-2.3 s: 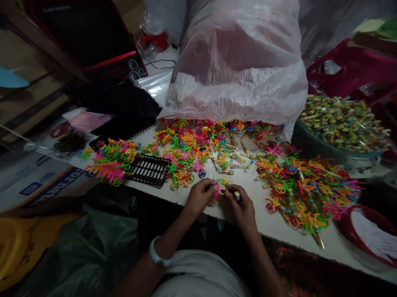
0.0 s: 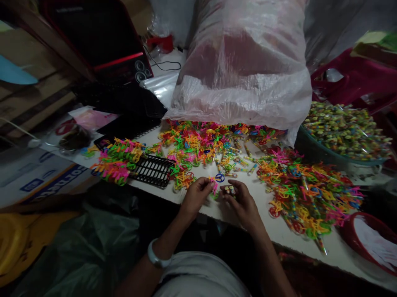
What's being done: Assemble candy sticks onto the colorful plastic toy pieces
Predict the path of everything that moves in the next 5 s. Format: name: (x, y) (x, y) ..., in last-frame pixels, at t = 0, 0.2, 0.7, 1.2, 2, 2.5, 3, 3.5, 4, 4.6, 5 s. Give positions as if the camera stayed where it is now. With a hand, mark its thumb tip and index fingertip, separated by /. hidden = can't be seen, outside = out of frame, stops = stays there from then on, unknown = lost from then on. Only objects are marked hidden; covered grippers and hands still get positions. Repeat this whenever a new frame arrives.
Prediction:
pink toy bicycle with blue wheel: (216, 184) (217, 187) (219, 189) (222, 190) (282, 181) hidden hidden hidden hidden hidden hidden
orange toy bicycle with yellow and red wheels: hidden hidden hidden hidden (186, 180) (189, 184) (210, 184) (208, 200) (213, 193) (211, 191) (272, 183)
handful of candy sticks: (229, 190) (228, 191) (228, 191) (226, 195) (290, 194) (200, 175) (226, 176) (219, 216) (220, 198) (217, 198) hidden
left hand: (216, 183)/(216, 185) (216, 186)/(217, 188) (217, 188)/(216, 193) (217, 189)/(217, 195) (189, 184)/(186, 176) (186, 189)/(182, 180) (208, 184)/(210, 184) (210, 190)/(209, 193) (213, 189)/(211, 186) (207, 191)/(209, 187) (205, 184)/(203, 172)
right hand: (226, 194)/(227, 183) (226, 194)/(226, 187) (223, 192)/(228, 189) (222, 198)/(225, 196) (280, 189)/(282, 182) (192, 176)/(192, 177) (215, 176)/(215, 175) (215, 212)/(207, 207) (219, 199)/(215, 195) (217, 200)/(210, 193) (269, 190)/(269, 184)

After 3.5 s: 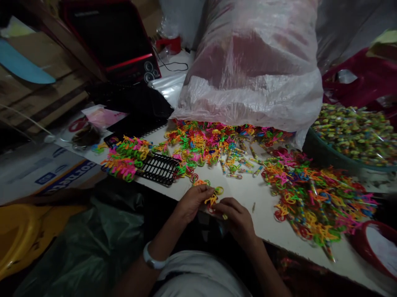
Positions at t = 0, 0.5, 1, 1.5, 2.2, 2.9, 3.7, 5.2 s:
orange toy bicycle with yellow and red wheels: (213, 199) (218, 192) (217, 191) (279, 186) hidden hidden hidden hidden
orange toy bicycle with red and green wheels: (199, 181) (199, 181) (199, 181) (200, 182) (202, 183) (214, 192) (211, 192) hidden
handful of candy sticks: (224, 216) (225, 198) (222, 198) hidden hidden hidden hidden hidden
single candy stick: hidden hidden hidden hidden (239, 180) (223, 194) (218, 194) hidden
left hand: (216, 190)/(215, 193) (218, 189)/(217, 186) (213, 190)/(214, 186) (211, 183)/(209, 171) (204, 187)/(197, 182) (214, 189)/(214, 190) (211, 190)/(211, 192) (218, 187)/(216, 180)
right hand: (220, 212)/(212, 206) (225, 199)/(221, 195) (222, 200)/(215, 193) (276, 192)/(276, 186) (238, 185)/(238, 179) (222, 195)/(218, 188) (219, 200)/(212, 192) (224, 189)/(221, 183)

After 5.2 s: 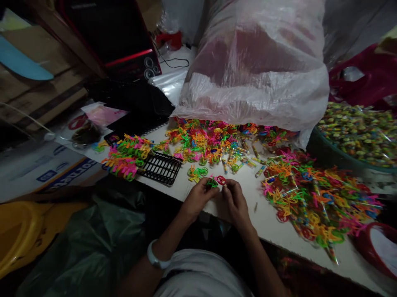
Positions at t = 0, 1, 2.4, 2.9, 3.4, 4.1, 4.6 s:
green toy bicycle with red wheel: (216, 181) (219, 187) (277, 180) hidden hidden hidden hidden
orange and green toy piece: (193, 175) (193, 175) (189, 172) (158, 152) (62, 149) hidden hidden
yellow toy piece with green wheel: (202, 172) (202, 172) (202, 172) (202, 172) (202, 172) (197, 174) (103, 154)
single candy stick: hidden hidden hidden (230, 174) (219, 171) (207, 171) (210, 175)
left hand: (220, 187)/(218, 180) (215, 186)/(215, 190) (196, 174)/(193, 168) (163, 157)/(158, 155) (51, 144)/(53, 144) (198, 181)/(197, 169) (113, 154)/(104, 144)
right hand: (226, 189)/(223, 183) (224, 195)/(221, 190) (280, 183)/(287, 178) (232, 178)/(230, 170) (220, 175)/(219, 171) (207, 175)/(208, 174) (208, 182)/(209, 178)

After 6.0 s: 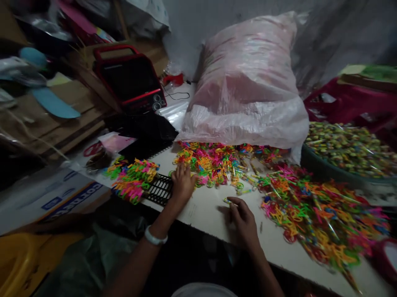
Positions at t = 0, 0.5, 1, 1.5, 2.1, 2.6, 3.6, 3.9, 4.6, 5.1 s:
orange toy bicycle with blue wheel: hidden hidden (219, 180) (219, 188) (222, 208) (222, 210) (255, 198) (252, 197) (246, 196) (246, 196)
orange toy bicycle with pink wheels: hidden hidden hidden hidden (214, 186) (214, 186) (214, 186) (213, 187) (227, 210) (228, 213)
bunch of candy sticks: hidden hidden (252, 176) (241, 196) (239, 202) (240, 218) (267, 213) (248, 197) (248, 206) (247, 208)
left hand: (195, 175)/(190, 166) (229, 183)/(227, 173) (222, 190)/(221, 181) (214, 190)/(213, 186) (224, 210)/(225, 210) (224, 208)/(223, 212) (224, 199)/(225, 194) (212, 198)/(215, 193) (219, 197)/(220, 194) (230, 210)/(229, 207)
right hand: (231, 205)/(229, 200) (247, 198)/(243, 194) (246, 179)/(247, 178) (235, 196)/(233, 191) (233, 207)/(232, 198) (231, 217)/(232, 217) (259, 210)/(258, 208) (247, 199)/(244, 189) (237, 205)/(237, 204) (239, 208)/(238, 200)

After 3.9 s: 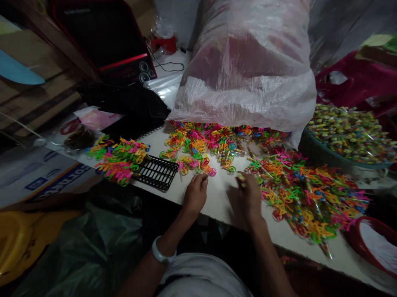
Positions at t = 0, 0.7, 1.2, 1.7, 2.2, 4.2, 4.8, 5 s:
orange toy bicycle with pink wheels: (207, 169) (220, 192) (221, 195) (219, 192) (220, 192) (272, 179) hidden hidden
orange toy bicycle with lime wheels: (229, 167) (229, 167) (229, 167) (229, 167) (229, 167) (221, 183) (218, 185) (217, 187)
bunch of candy sticks: (241, 179) (241, 188) (240, 190) (233, 200) (234, 203) (280, 193) (235, 194) (234, 196)
left hand: (205, 180)/(208, 176) (213, 179)/(213, 176) (223, 192)/(222, 188) (221, 191)/(220, 184) (217, 193)/(218, 186) (221, 187)/(222, 185) (217, 186)/(216, 181) (217, 187)/(216, 183)
right hand: (241, 181)/(238, 172) (230, 187)/(231, 186) (232, 190)/(232, 182) (229, 201)/(224, 192) (230, 202)/(225, 195) (273, 189)/(273, 174) (226, 193)/(225, 185) (229, 195)/(226, 188)

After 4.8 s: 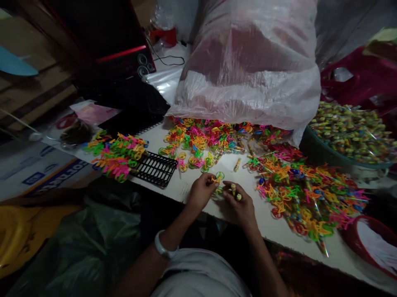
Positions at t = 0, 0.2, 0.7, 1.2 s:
bunch of candy sticks: (235, 191) (234, 194) (232, 198) (234, 199)
left hand: (217, 184)/(216, 179) (217, 184)/(216, 181) (216, 185)/(217, 181) (216, 189)/(220, 186)

